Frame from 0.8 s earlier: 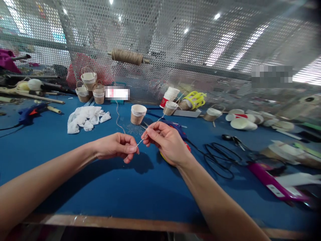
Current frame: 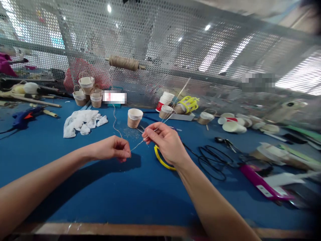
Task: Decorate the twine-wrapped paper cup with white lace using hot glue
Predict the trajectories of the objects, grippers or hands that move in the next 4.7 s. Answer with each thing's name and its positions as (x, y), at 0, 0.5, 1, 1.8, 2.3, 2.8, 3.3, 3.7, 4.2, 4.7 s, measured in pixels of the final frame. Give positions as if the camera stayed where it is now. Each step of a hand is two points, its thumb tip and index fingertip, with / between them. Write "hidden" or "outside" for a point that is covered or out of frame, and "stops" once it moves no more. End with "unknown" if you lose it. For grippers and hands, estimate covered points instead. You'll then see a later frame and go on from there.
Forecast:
thin silver twisted wire: (150, 135) (137, 165) (143, 158) (146, 132) (145, 133) (142, 131) (148, 135) (150, 141) (145, 134) (146, 137)
left hand: (134, 158)/(127, 158) (137, 141)/(133, 137) (127, 127)/(121, 130) (130, 136)/(134, 138) (130, 139)/(135, 141) (129, 141)/(137, 134) (131, 140)/(135, 135) (132, 137)/(131, 146) (129, 140)/(133, 138) (131, 136)/(130, 145)
right hand: (143, 132)/(145, 132) (129, 156)/(128, 160) (133, 143)/(130, 140) (141, 133)/(141, 134) (138, 133)/(138, 134) (140, 132)/(143, 132) (138, 133)/(139, 138) (138, 138)/(137, 144) (139, 134)/(140, 140) (137, 136)/(137, 140)

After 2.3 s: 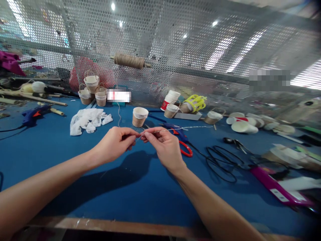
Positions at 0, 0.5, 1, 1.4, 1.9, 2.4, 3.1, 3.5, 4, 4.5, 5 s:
thin silver twisted wire: (152, 132) (150, 131) (155, 135) (158, 140) (153, 133) (153, 136) (153, 137) (152, 134) (151, 134) (152, 133) (150, 135)
left hand: (136, 138)/(142, 140) (136, 140)/(144, 134) (138, 139)/(142, 134) (139, 136)/(138, 145) (136, 139)/(140, 137) (138, 135)/(137, 145) (139, 135)/(136, 146) (136, 139)/(140, 138) (139, 135)/(135, 142) (134, 138)/(142, 137) (135, 137)/(138, 136)
right hand: (145, 132)/(145, 134) (148, 131)/(150, 131) (145, 133)/(146, 137) (145, 137)/(144, 143) (146, 133)/(147, 139) (144, 135)/(144, 139) (144, 135)/(145, 140) (144, 133)/(146, 139) (142, 134)/(143, 138) (145, 133)/(147, 139) (142, 136)/(142, 139)

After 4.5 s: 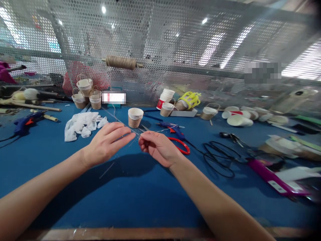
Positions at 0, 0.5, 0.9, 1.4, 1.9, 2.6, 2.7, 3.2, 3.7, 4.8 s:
left hand: (127, 140)/(135, 139) (129, 139)/(132, 138) (133, 138)/(130, 143) (126, 140)/(131, 137) (130, 137)/(127, 145) (130, 136)/(128, 143) (130, 137)/(128, 144) (132, 143)/(132, 143) (133, 134)/(132, 146) (124, 137)/(131, 137)
right hand: (139, 134)/(142, 140) (135, 137)/(136, 140) (136, 138)/(136, 141) (139, 135)/(139, 138) (136, 138)/(136, 141) (136, 137)/(135, 141) (135, 137)/(135, 141) (135, 138)/(136, 140) (139, 134)/(139, 137) (140, 134)/(142, 139)

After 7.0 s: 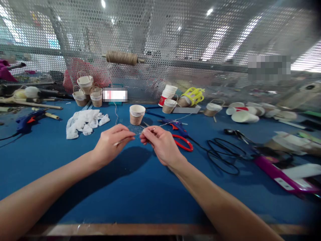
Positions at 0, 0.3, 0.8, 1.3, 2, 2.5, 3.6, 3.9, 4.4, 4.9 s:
left hand: (133, 136)/(135, 136) (133, 134)/(130, 141) (133, 138)/(135, 137) (125, 127)/(121, 119) (133, 135)/(131, 139) (129, 138)/(128, 141) (129, 139)/(132, 134) (130, 139)/(133, 136) (130, 136)/(133, 137) (134, 137)/(134, 141)
right hand: (142, 130)/(143, 133) (143, 128)/(145, 132) (141, 130)/(143, 134) (147, 126)/(148, 132) (144, 129)/(145, 132) (150, 126)/(151, 131) (138, 132)/(140, 135) (139, 132)/(142, 133) stops

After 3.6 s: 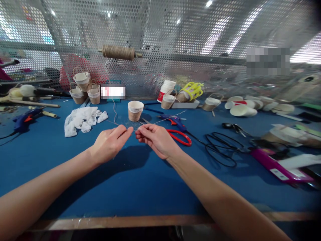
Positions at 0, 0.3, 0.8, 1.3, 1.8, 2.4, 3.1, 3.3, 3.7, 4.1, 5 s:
left hand: (128, 135)/(131, 130) (129, 135)/(131, 132) (129, 132)/(132, 133) (133, 133)/(133, 137) (133, 134)/(132, 138) (135, 131)/(134, 136) (132, 135)/(133, 131) (135, 131)/(133, 139) (130, 134)/(132, 134) (131, 134)/(132, 128) (125, 129)/(132, 124)
right hand: (136, 128)/(139, 130) (137, 127)/(140, 128) (138, 127)/(141, 127) (138, 128)/(141, 128) (136, 130)/(141, 129) (139, 129)/(143, 129) (140, 127)/(146, 127) (141, 127)/(146, 127) (146, 123)/(151, 123) (142, 126)/(148, 126) (144, 126)/(149, 125)

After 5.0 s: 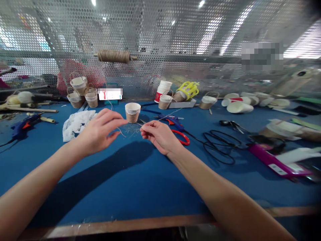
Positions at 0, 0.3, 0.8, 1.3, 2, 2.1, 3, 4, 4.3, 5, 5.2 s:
thin silver twisted wire: (145, 126) (143, 128) (143, 129) (143, 129) (143, 127) (142, 129) stops
left hand: (122, 132)/(128, 126) (129, 139)/(131, 134) (129, 132)/(127, 136) (130, 141)/(134, 139) (123, 135)/(130, 135) (126, 138)/(130, 138) (127, 139)/(131, 139) (130, 135)/(128, 135) (125, 132)/(126, 129) (129, 138)/(130, 138) (132, 134)/(129, 139)
right hand: (140, 127)/(146, 126) (138, 129)/(144, 128) (139, 129)/(143, 128) (138, 130)/(143, 129) (141, 127)/(145, 127) (139, 129)/(144, 128) (138, 129)/(143, 129) (135, 128)/(138, 130) (137, 126)/(141, 128) (133, 131)/(139, 130) (136, 130)/(140, 130)

